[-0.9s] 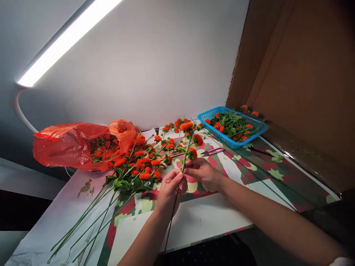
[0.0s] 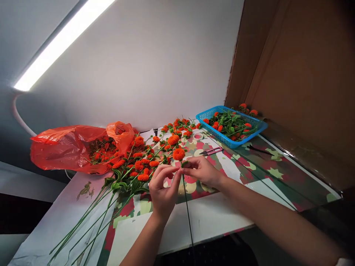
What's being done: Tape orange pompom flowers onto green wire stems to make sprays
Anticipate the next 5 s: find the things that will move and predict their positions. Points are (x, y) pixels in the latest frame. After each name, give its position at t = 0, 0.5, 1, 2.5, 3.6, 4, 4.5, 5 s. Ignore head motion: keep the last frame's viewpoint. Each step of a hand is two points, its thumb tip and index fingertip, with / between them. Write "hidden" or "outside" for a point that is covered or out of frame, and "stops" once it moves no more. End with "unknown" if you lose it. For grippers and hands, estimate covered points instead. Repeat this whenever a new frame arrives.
left hand: (181, 172)/(179, 169) (182, 171)/(184, 168) (179, 176)/(179, 171) (183, 175)/(184, 179) (182, 176)/(184, 182) (185, 177)/(186, 180) stops
right hand: (179, 172)/(182, 174) (179, 175)/(189, 179) (180, 174)/(186, 177) (181, 171)/(184, 175) (182, 174)/(181, 175) (181, 171)/(184, 176) (181, 171)/(187, 174) (182, 171)/(186, 177)

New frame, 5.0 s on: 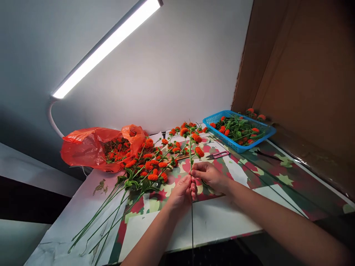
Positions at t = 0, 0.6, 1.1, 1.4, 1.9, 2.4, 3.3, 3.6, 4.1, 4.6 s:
green wire stem with orange pompom flowers: (191, 173) (202, 158) (207, 153) (207, 151) (204, 156) (199, 162) (198, 164) (198, 165) (197, 164) (194, 164)
orange pompom flower sprig: hidden hidden hidden hidden (199, 145) (193, 152) (193, 153) (193, 152) (193, 152) hidden
left hand: (191, 175)/(193, 181) (200, 153)/(201, 161) (191, 138)/(189, 137) (193, 134)/(190, 132) (200, 150)/(198, 152) (196, 162)/(192, 160) (202, 170)/(200, 161) (202, 167)/(197, 162) (199, 167)/(196, 163) (197, 166)/(193, 163)
right hand: (190, 172)/(194, 178) (202, 154)/(205, 157) (208, 149)/(209, 152) (207, 149)/(208, 152) (203, 152)/(205, 155) (196, 160)/(200, 162) (195, 161)/(199, 162) (195, 160)/(199, 162) (194, 161)/(198, 162) (196, 163)/(196, 164)

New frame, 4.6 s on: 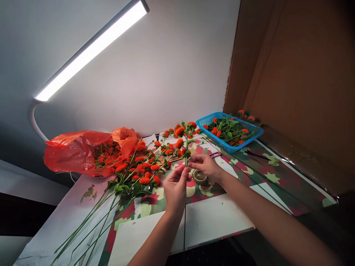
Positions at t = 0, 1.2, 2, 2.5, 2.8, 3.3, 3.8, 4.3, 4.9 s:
left hand: (189, 168)/(185, 165) (187, 170)/(189, 176) (188, 174)/(186, 184) (187, 168)/(186, 167) (185, 167)/(182, 158) (190, 173)/(189, 172) (186, 172)/(189, 177) (191, 172)/(192, 174) (192, 173)/(192, 175)
right hand: (187, 165)/(188, 166) (187, 166)/(188, 169) (186, 169)/(184, 175) (187, 164)/(193, 171) (184, 170)/(190, 175) (186, 167)/(191, 172) (187, 170)/(188, 174) (186, 166)/(189, 169) (187, 168)/(190, 170)

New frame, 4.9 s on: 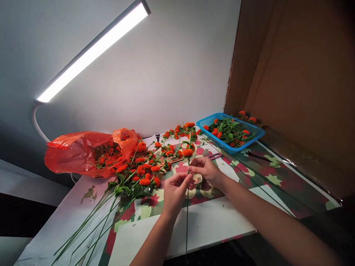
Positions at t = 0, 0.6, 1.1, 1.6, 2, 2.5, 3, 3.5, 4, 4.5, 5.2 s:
left hand: (193, 174)/(193, 177) (189, 174)/(192, 180) (189, 174)/(190, 176) (185, 170)/(177, 159) (183, 173)/(187, 168) (193, 176)/(194, 179) (190, 177)/(193, 181) (188, 175)/(189, 175) (191, 177)/(191, 179) (188, 176)/(190, 179) (188, 176)/(189, 179)
right hand: (187, 169)/(191, 171) (188, 172)/(191, 176) (187, 170)/(188, 175) (185, 172)/(190, 176) (183, 176)/(191, 180) (184, 170)/(189, 175) (188, 173)/(188, 176) (185, 170)/(186, 173) (186, 171)/(189, 172) (186, 172)/(188, 176) (186, 172)/(186, 174)

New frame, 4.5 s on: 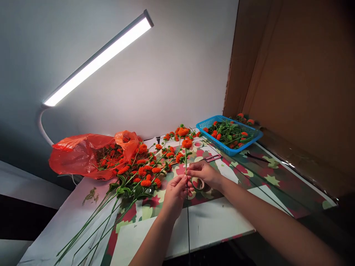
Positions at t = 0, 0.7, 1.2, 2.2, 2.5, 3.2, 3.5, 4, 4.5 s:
green wire stem with orange pompom flowers: (186, 172) (187, 172) (191, 168) (199, 156) (193, 166) (191, 170) (192, 170) (191, 169) (189, 169)
roll of green floral tape: (197, 183) (198, 183) (199, 179) (206, 175) (201, 176) (200, 178) (201, 178) (201, 180) (203, 183)
orange pompom flower sprig: hidden hidden hidden (181, 140) (184, 158) (185, 158) (186, 167) (187, 162) (185, 156)
left hand: (189, 177)/(190, 180) (188, 177)/(189, 180) (176, 164)/(178, 165) (182, 138)/(183, 141) (193, 171)/(191, 169) (190, 173)/(188, 171) (192, 173)/(190, 173) (192, 163)/(194, 165) (187, 163)/(188, 165)
right hand: (186, 173)/(188, 177) (186, 173)/(187, 175) (188, 168)/(193, 170) (196, 156)/(201, 159) (190, 165)/(195, 166) (188, 167)/(194, 168) (189, 168)/(194, 169) (190, 170)/(194, 172) (189, 172)/(190, 175)

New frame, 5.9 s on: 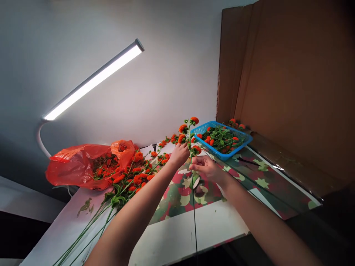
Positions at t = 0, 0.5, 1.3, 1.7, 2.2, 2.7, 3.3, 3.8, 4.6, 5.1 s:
green wire stem with orange pompom flowers: (192, 168) (189, 172) (184, 175) stops
roll of green floral tape: (196, 183) (193, 181) (196, 187) (197, 188) (198, 186) (198, 187) (194, 188) (194, 190) (191, 185) (192, 186)
left hand: (189, 152)/(193, 153) (188, 174)/(190, 174) (186, 178)/(186, 175) (186, 178)/(187, 175) (184, 177)/(184, 178) (185, 178)/(181, 182) (186, 177)/(186, 176) (185, 178)/(189, 183) (186, 180)/(187, 182) (184, 178)/(187, 184)
right hand: (190, 166)/(196, 169) (184, 170)/(191, 173) (183, 172)/(184, 176) (183, 172)/(183, 175) (183, 176)/(185, 177) (185, 177)/(186, 177) (181, 173)/(185, 175) (182, 176)/(187, 179) (181, 174)/(186, 178) (182, 175)/(183, 179)

